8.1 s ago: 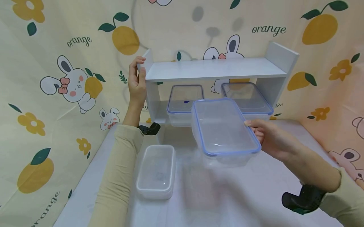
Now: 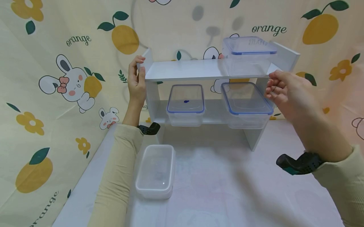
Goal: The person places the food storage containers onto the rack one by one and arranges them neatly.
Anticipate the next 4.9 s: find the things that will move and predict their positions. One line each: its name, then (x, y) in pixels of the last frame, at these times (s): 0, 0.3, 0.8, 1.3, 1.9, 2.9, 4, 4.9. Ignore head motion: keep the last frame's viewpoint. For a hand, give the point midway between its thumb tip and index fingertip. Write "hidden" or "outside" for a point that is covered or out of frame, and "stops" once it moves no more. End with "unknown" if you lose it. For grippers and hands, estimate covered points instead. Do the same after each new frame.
right hand: (273, 72) (260, 86) (242, 109) (228, 125) (214, 144) (188, 170) (174, 172) (172, 172)

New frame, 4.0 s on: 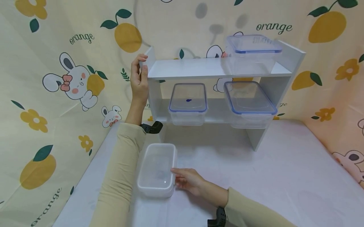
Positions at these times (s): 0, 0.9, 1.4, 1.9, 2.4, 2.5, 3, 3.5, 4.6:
clear container with white lid: (157, 170) (157, 170) (159, 171) (164, 172) (168, 173) (168, 174) (174, 170) (177, 168) (185, 165)
right hand: (176, 171) (173, 171) (176, 171) (180, 172) (185, 172) (186, 172) (191, 170) (195, 167) (205, 164)

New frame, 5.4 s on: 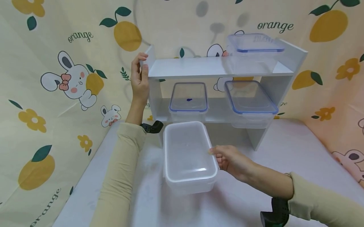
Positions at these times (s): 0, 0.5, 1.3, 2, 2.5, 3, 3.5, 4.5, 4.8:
clear container with white lid: (189, 157) (195, 149) (205, 134) (204, 124) (201, 118) (200, 112) (199, 106) (200, 85) (198, 79)
right hand: (211, 154) (219, 145) (229, 126) (231, 114) (230, 107) (227, 102) (226, 95) (230, 68) (228, 62)

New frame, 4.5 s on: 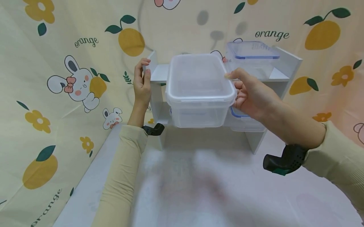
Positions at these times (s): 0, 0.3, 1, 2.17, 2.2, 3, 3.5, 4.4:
clear container with white lid: (200, 89) (198, 84) (194, 77) (187, 75) (187, 75) (184, 70) (184, 66) hidden
right hand: (228, 73) (226, 68) (220, 63) (213, 61) (213, 61) (210, 58) (209, 54) unknown

